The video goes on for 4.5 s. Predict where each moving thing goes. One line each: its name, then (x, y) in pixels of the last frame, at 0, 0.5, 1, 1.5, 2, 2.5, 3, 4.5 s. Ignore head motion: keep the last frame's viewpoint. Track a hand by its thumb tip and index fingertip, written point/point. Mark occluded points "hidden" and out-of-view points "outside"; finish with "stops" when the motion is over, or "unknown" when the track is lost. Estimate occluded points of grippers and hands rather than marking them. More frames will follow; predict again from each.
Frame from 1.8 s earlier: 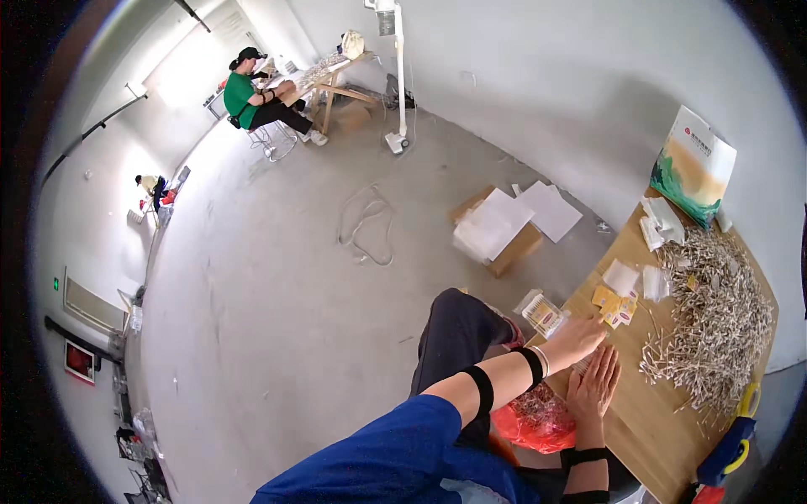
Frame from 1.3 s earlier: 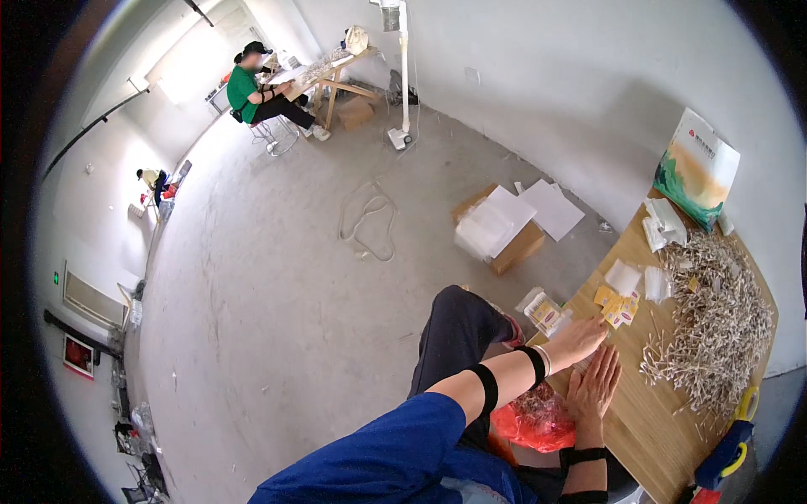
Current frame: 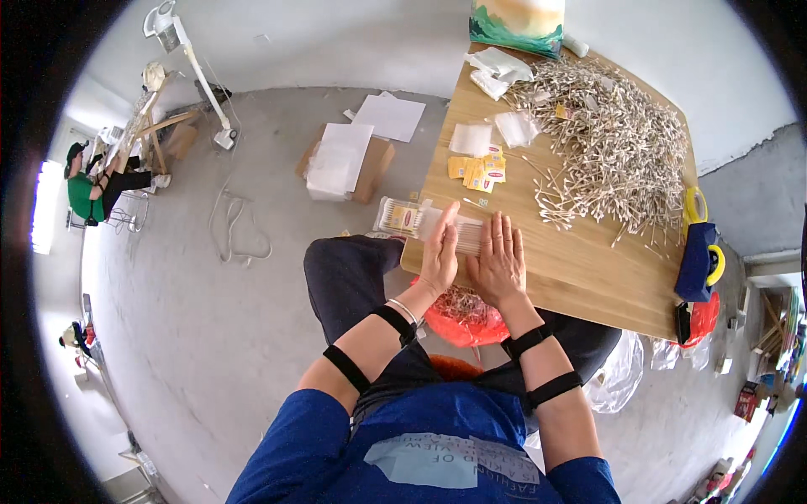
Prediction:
left hand: (452, 224)/(455, 204) (449, 230)/(450, 204) (456, 229)/(458, 204) (451, 224)/(458, 203) (450, 272)/(455, 249) (462, 278)/(461, 249) (470, 276)/(461, 242) (477, 267)/(464, 235)

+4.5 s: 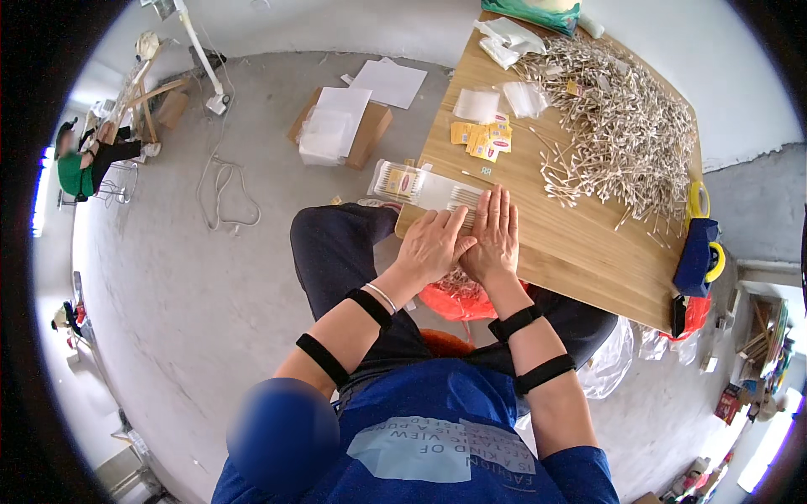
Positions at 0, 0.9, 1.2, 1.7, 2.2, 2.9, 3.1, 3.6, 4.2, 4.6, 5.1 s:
row of cotton swabs: (465, 202) (465, 200) (467, 202) (462, 203) (464, 203) (457, 202) (460, 200) (457, 203) (454, 203) stops
left hand: (475, 240)/(463, 205) (467, 224)/(465, 193) (464, 225)/(469, 189) (463, 222)/(469, 192) (457, 195)/(458, 170) (442, 185)/(449, 167) (442, 185)/(450, 167) (443, 182)/(453, 166) (445, 185)/(449, 165) (444, 181)/(448, 160) (439, 188)/(451, 167)
right hand: (461, 228)/(489, 192) (462, 226)/(488, 192) (455, 230)/(488, 192) (453, 231)/(485, 196) (450, 227)/(484, 197) (445, 223)/(479, 196) unknown

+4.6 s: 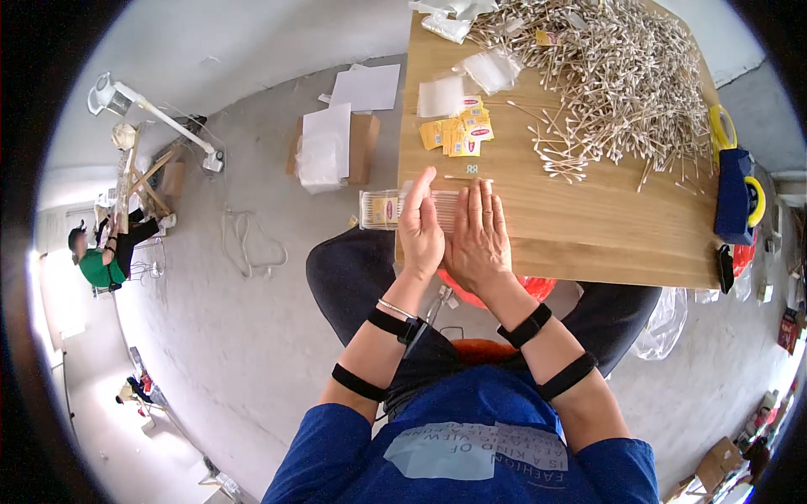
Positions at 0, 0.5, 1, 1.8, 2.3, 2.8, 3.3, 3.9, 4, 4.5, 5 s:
clear plastic swab bag with yellow label: (382, 209) (382, 209) (382, 209) (382, 209) (382, 209) (388, 209) (399, 210) stops
white pointed card: (421, 210) (421, 210) (421, 210) (421, 210) (421, 210) (413, 211) (431, 211) (465, 208) (467, 208) stops
row of cotton swabs: (446, 210) (444, 209) (446, 207) (438, 211) (440, 209) (436, 211) (419, 210) (413, 206) (411, 206) (422, 208) hidden
left hand: (430, 193)/(428, 168) (430, 199)/(435, 173) (432, 201)/(439, 172) (421, 195)/(427, 170) (395, 195)/(391, 170) (373, 191)/(371, 178) (377, 192)/(377, 182) (386, 192)/(378, 178) (381, 190)/(375, 176) (361, 190)/(382, 172) (370, 191)/(368, 178)
right hand: (444, 232)/(468, 189) (440, 226)/(464, 185) (445, 232)/(462, 189) (436, 233)/(457, 191) (434, 234)/(458, 189) (429, 238)/(454, 190) (408, 234)/(433, 187) (405, 228)/(425, 185) (410, 224)/(429, 179) (427, 190)/(442, 155) (407, 195)/(419, 158)

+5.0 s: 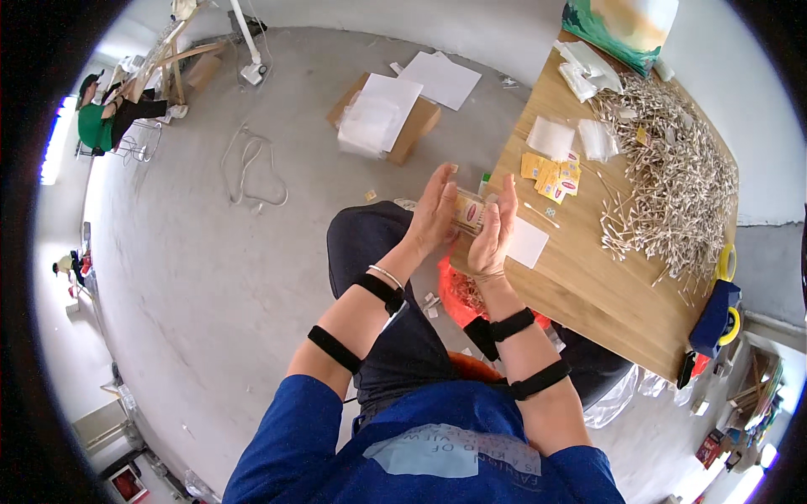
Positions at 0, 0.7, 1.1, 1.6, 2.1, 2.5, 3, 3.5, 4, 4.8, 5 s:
clear plastic swab bag with yellow label: (470, 212) (455, 205) (454, 204) (451, 203) (451, 206) (451, 202) (452, 205) (451, 205) (450, 204) (455, 203) (469, 196)
left hand: (447, 182)/(441, 168) (470, 199)/(465, 200) (475, 201)/(470, 199) (475, 199)/(472, 203) (467, 209)/(466, 210) (474, 197)/(473, 198) (458, 205)/(457, 205) (462, 204)/(458, 203) (467, 205)/(466, 206) (460, 202)/(460, 205) (469, 187)/(462, 192)
right hand: (492, 207)/(510, 179) (490, 201)/(496, 175) (483, 195)/(484, 179) (484, 195)/(486, 178) (483, 196)/(483, 178) (481, 197)/(480, 179) (484, 195)/(482, 182) (483, 198)/(482, 183) (484, 196)/(485, 180) (482, 200)/(486, 180) (483, 201)/(492, 177)

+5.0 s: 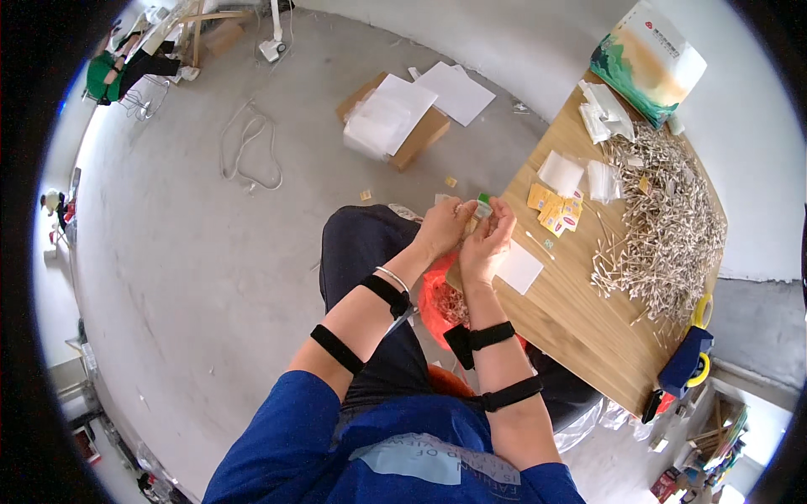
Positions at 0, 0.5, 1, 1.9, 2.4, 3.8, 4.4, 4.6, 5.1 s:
clear plastic swab bag with yellow label: (477, 215) (468, 216) (447, 209) (540, 292) (556, 296) (572, 345) (565, 345) (555, 320) (553, 327)
left hand: (472, 205)/(463, 209) (469, 201)/(456, 206) (444, 179)/(430, 186) (555, 254)/(537, 261) (563, 267)/(546, 272) (571, 368)/(568, 353) (576, 365)/(580, 346) (561, 349)/(570, 333) (554, 350)/(565, 334)
right hand: (484, 221)/(497, 199) (479, 218)/(506, 193) (520, 217)/(522, 198) (629, 289)/(599, 214) (641, 269)/(589, 278) (635, 365)/(587, 280) (605, 349)/(608, 294) (590, 346)/(604, 338) (576, 340)/(586, 338)

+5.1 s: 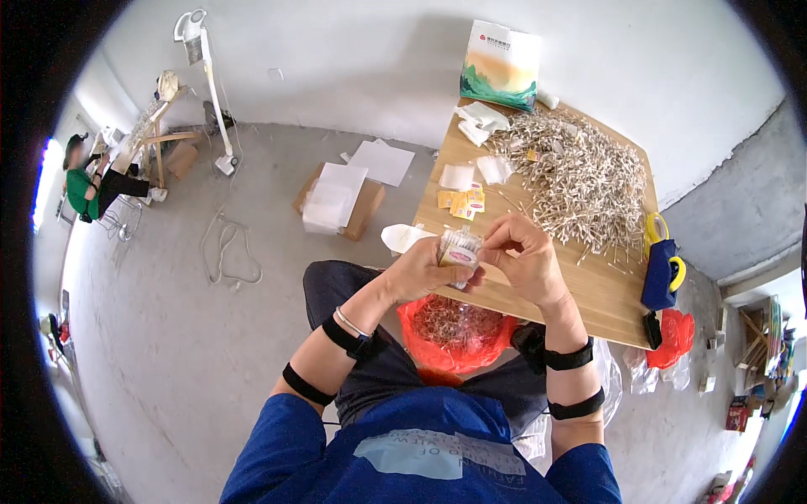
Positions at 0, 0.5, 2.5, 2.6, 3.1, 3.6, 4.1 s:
clear plastic swab bag with yellow label: (460, 255) (466, 259) (469, 287) (469, 287) (475, 286) stops
left hand: (473, 273)/(480, 263) (475, 281)/(482, 265) (474, 293)/(477, 278) stops
right hand: (480, 254)/(487, 249) (487, 248)/(490, 235) (483, 287)/(486, 282) (481, 288)/(485, 281) (482, 293)/(489, 281) (483, 294)/(489, 282) (483, 286)/(486, 286)

